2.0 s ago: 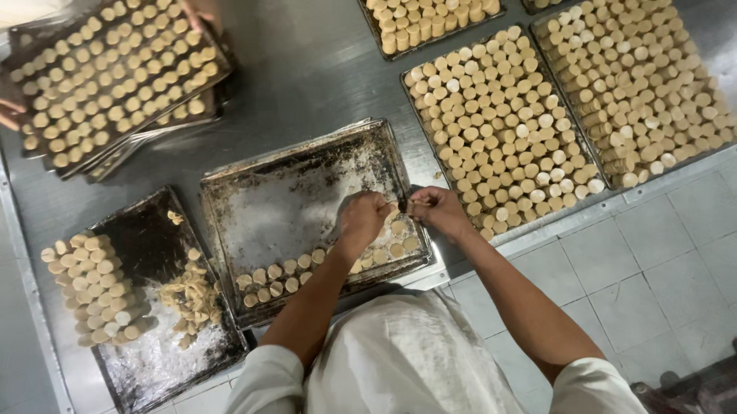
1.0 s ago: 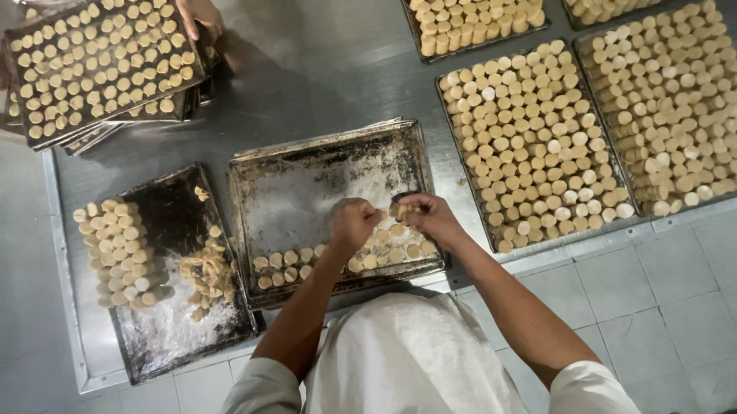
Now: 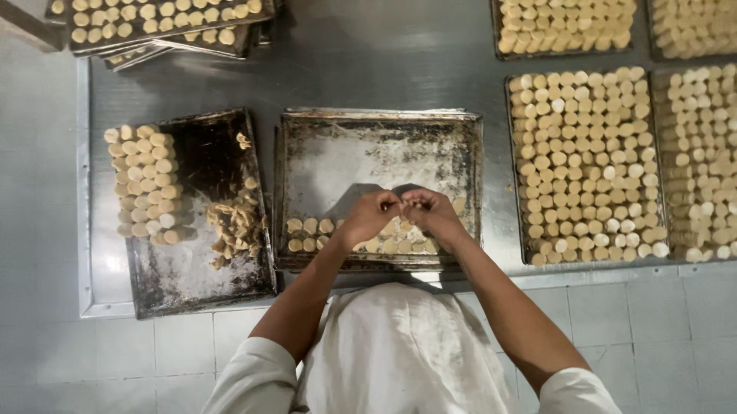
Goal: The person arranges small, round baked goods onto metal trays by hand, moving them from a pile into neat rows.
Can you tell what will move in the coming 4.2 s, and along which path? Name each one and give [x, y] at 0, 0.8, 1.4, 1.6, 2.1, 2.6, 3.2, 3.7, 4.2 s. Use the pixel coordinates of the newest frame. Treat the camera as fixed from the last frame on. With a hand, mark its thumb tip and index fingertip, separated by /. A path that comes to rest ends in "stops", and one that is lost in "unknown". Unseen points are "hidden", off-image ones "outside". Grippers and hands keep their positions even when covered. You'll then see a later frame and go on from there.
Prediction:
stack of dough rounds: [405, 208] [379, 206] [377, 207] [363, 210] [351, 208] [355, 208] [333, 205] [317, 200] [313, 186]
left hand: [401, 206]/[400, 204] [360, 202]/[362, 202] [358, 204]/[350, 202] [352, 202]/[350, 200] [343, 205]/[342, 202] [328, 204]/[321, 204] [320, 202]/[317, 207] [301, 198]/[305, 200] [298, 191]/[296, 191]
right hand: [405, 210]/[403, 201] [384, 202]/[382, 197] [382, 209]/[378, 208] [371, 199]/[363, 205] [356, 199]/[353, 206] [355, 206]/[355, 210] [341, 205]/[340, 203] [327, 199]/[321, 192] [310, 193]/[314, 183]

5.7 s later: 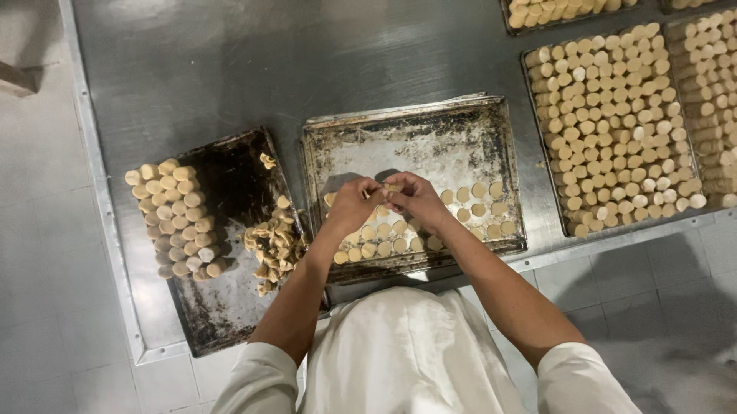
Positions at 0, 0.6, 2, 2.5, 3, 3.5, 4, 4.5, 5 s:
stack of dough rounds: [390, 190] [409, 187] [470, 169] [478, 168] [493, 168] [508, 165] [511, 162] hidden hidden
left hand: [384, 192]/[379, 191] [398, 184]/[398, 183] [440, 169]/[430, 172] [468, 172]/[456, 180] [492, 168]/[484, 171] [503, 165]/[497, 169] [510, 161]/[496, 173] [478, 165]/[478, 169] [286, 224]/[268, 214]
right hand: [388, 194]/[387, 184] [409, 187]/[405, 179] [467, 177]/[462, 163] [480, 172]/[485, 173] [491, 175]/[496, 174] [510, 174]/[509, 171] [512, 165]/[511, 166] [529, 174]/[524, 179] [454, 189]/[449, 186]

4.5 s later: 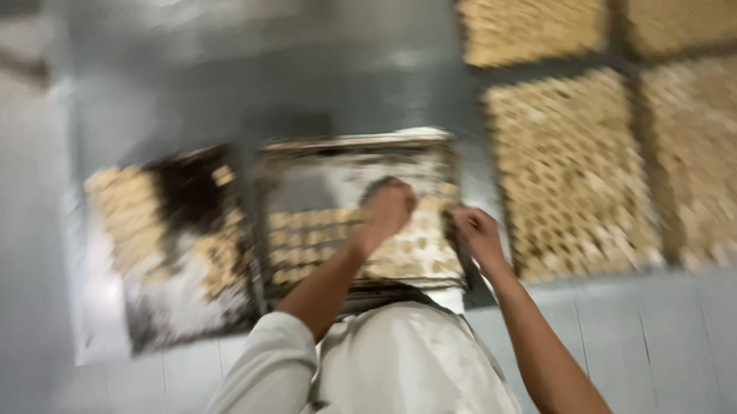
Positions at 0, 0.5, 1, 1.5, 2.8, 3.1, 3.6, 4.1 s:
stack of dough rounds: [161, 274] [161, 274] [161, 274] [148, 258] [286, 210] [314, 205] [326, 200] [349, 203]
left hand: [409, 202]/[410, 207] [214, 243]/[198, 231] [166, 270]/[134, 260] [186, 259]/[165, 249] [272, 213]/[273, 208] [278, 204]/[283, 205] [312, 202]/[312, 197] [327, 202]/[328, 200]
right hand: [459, 217]/[456, 221] [381, 225]/[379, 220] [351, 234]/[348, 230] [347, 216]/[349, 218] [290, 215]/[287, 202] [310, 204]/[312, 196] [323, 202]/[324, 193] [340, 203]/[342, 197]

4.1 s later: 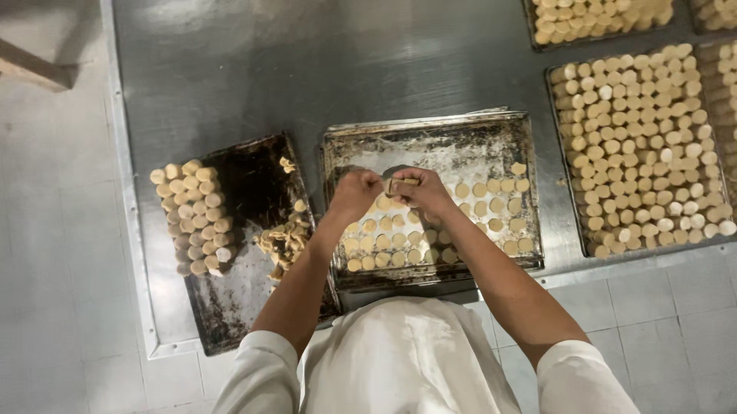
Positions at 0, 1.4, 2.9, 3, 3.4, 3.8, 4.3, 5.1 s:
stack of dough rounds: [404, 184] [453, 177] [470, 170] [472, 169] [488, 170] [512, 161] [531, 164] [519, 141]
left hand: [382, 185]/[381, 183] [433, 177]/[420, 179] [454, 164]/[453, 167] [457, 164]/[456, 168] [450, 169]/[441, 168] [497, 165]/[490, 168] [495, 161]/[486, 162] [512, 139]/[507, 141]
right hand: [394, 185]/[393, 179] [445, 180]/[443, 169] [467, 175]/[466, 173] [469, 171]/[467, 172] [488, 174]/[487, 170] [508, 167]/[509, 153] [524, 169]/[525, 157] [519, 138]/[516, 140]

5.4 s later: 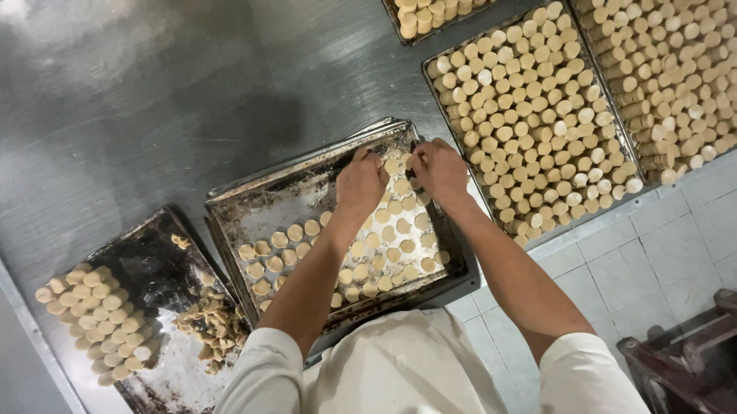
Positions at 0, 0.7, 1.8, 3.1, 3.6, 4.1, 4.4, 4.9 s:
stack of dough rounds: [417, 164] [407, 176] [380, 194] [366, 187] [359, 204] [346, 205] [337, 210] [332, 212]
left hand: [382, 170]/[379, 169] [383, 176]/[384, 172] [352, 198]/[352, 197] [348, 199]/[347, 199] [346, 206]/[348, 207] [328, 210]/[330, 206] [324, 211]/[323, 209] [320, 214]/[321, 213]
right hand: [415, 157]/[417, 153] [405, 176]/[403, 166] [376, 193]/[374, 192] [370, 188]/[362, 177] [363, 196]/[365, 198] [351, 198]/[351, 199] [341, 200]/[341, 203] [338, 200]/[339, 205]

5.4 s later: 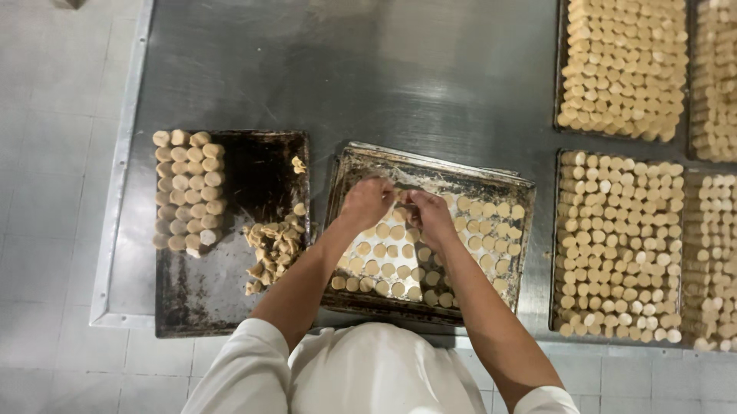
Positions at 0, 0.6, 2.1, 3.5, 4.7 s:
flour-topped stack of dough rounds: [207, 237] hidden [274, 221] [366, 186] [381, 170]
left hand: [395, 192]/[390, 191] [235, 225]/[224, 213] [289, 226]/[276, 211] [353, 182]/[349, 178] [365, 174]/[362, 176]
right hand: [412, 193]/[404, 200] [402, 223]/[398, 220] [354, 237]/[351, 224] [375, 191]/[376, 191] [378, 179]/[377, 170]

